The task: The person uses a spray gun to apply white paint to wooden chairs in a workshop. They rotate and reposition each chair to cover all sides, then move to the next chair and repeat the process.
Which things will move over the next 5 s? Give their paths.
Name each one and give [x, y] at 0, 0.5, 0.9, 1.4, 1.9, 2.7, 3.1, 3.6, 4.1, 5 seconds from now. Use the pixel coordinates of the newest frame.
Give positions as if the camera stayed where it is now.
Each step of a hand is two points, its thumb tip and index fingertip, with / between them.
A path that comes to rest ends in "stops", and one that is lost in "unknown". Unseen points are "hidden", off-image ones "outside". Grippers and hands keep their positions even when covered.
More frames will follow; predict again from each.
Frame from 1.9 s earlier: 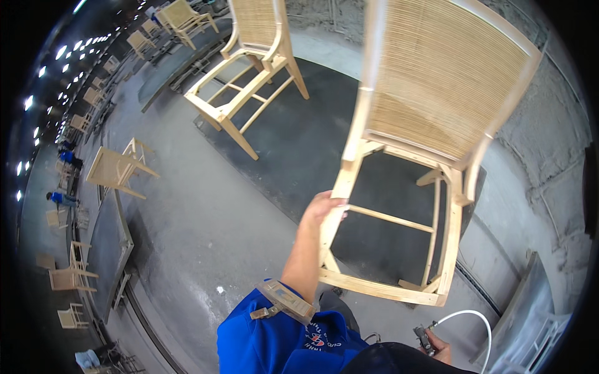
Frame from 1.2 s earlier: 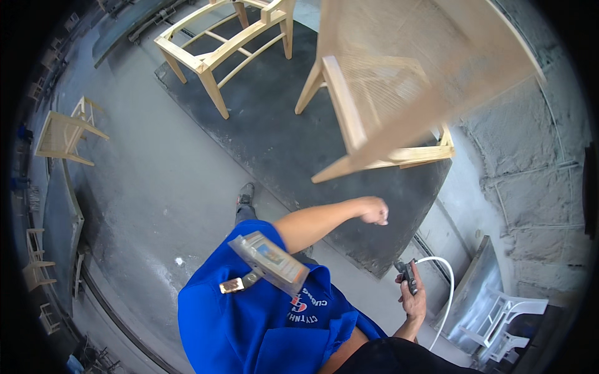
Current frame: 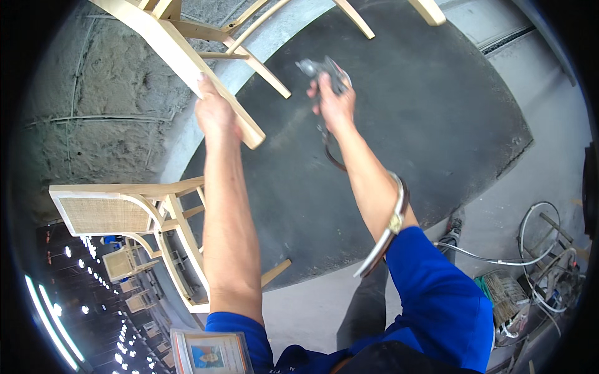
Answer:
wooden chair with woven cane back: [206, 28] [211, 24] [214, 2] outside outside outside outside outside outside outside
spray gun with hoses: [326, 75] [338, 105] [325, 58] outside outside [428, 26] [340, 8] [378, 1] [423, 12] [470, 12]
left hand: [202, 76]/[219, 87] [190, 49]/[199, 66] [197, 40]/[192, 58] [221, 48]/[213, 65] [228, 23]/[209, 37] [271, 46]/[230, 43] [233, 15]/[218, 20] [234, 6]/[225, 11] [235, 8]/[223, 13] [238, 25]/[218, 27]
right hand: [322, 75]/[329, 63] [331, 103]/[340, 91] [318, 60]/[322, 47] [265, 1]/[270, 0] outside [414, 26]/[429, 8] [335, 14]/[335, 1] [371, 4]/outside [412, 13]/[421, 1] [468, 9]/[464, 7]

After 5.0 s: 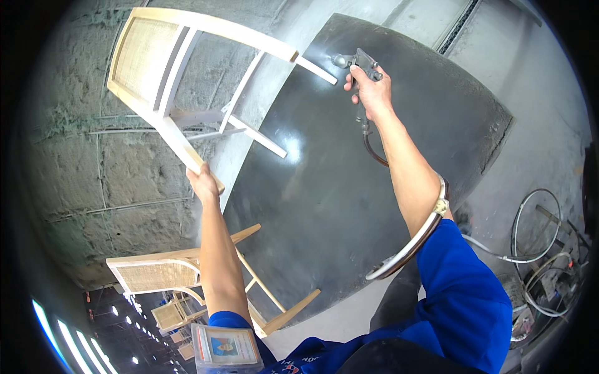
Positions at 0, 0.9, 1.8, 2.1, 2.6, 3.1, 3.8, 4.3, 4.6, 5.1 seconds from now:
wooden chair with woven cane back: [187, 84] [188, 84] [150, 79] [130, 121] [181, 131] [180, 105] [168, 181] [293, 80] [302, 89] [302, 89]
spray gun with hoses: [359, 65] outside [80, 38] [46, 77] [133, 198] [191, 183] hidden hidden hidden outside
left hand: [204, 163]/[194, 163] [226, 192]/[205, 199] [280, 173]/[256, 184] [294, 156]/[281, 157] [266, 121]/[262, 127] [276, 115]/[270, 120] [343, 179]/[326, 182] [347, 167]/[349, 172] [446, 148]/[437, 132] [558, 127]/[553, 118]
right hand: [354, 68]/[354, 62] outside [81, 44]/[86, 36] [45, 97]/[42, 92] [139, 204]/[133, 195] [194, 185]/[190, 184] unknown

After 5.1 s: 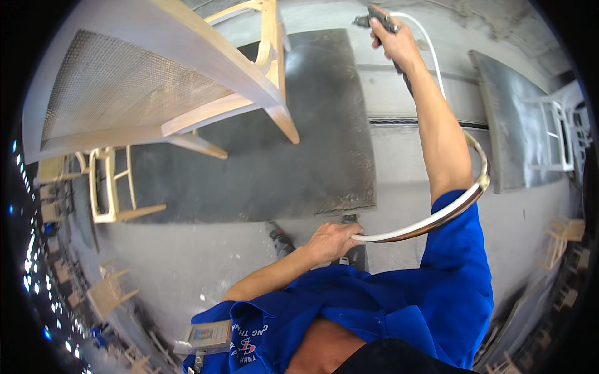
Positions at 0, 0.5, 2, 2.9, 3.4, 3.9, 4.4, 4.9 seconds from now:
spray gun with hoses: [378, 22] [377, 88] [283, 207] [152, 278] [147, 292] [153, 303] [209, 208] [269, 206]
left hand: [356, 239]/[359, 232] [354, 266]/[351, 257] [225, 303]/[225, 297] [170, 308]/[168, 304] [169, 307]/[168, 303] [182, 312]/[182, 308] [214, 315]/[211, 308] [206, 309]/[205, 303]
right hand: [368, 21]/[368, 12] [372, 89]/[360, 71] [281, 215]/[279, 198] [159, 280]/[141, 257] [163, 302]/[127, 280] [169, 307]/[129, 289] [224, 215]/[195, 208] [262, 205]/[270, 193]

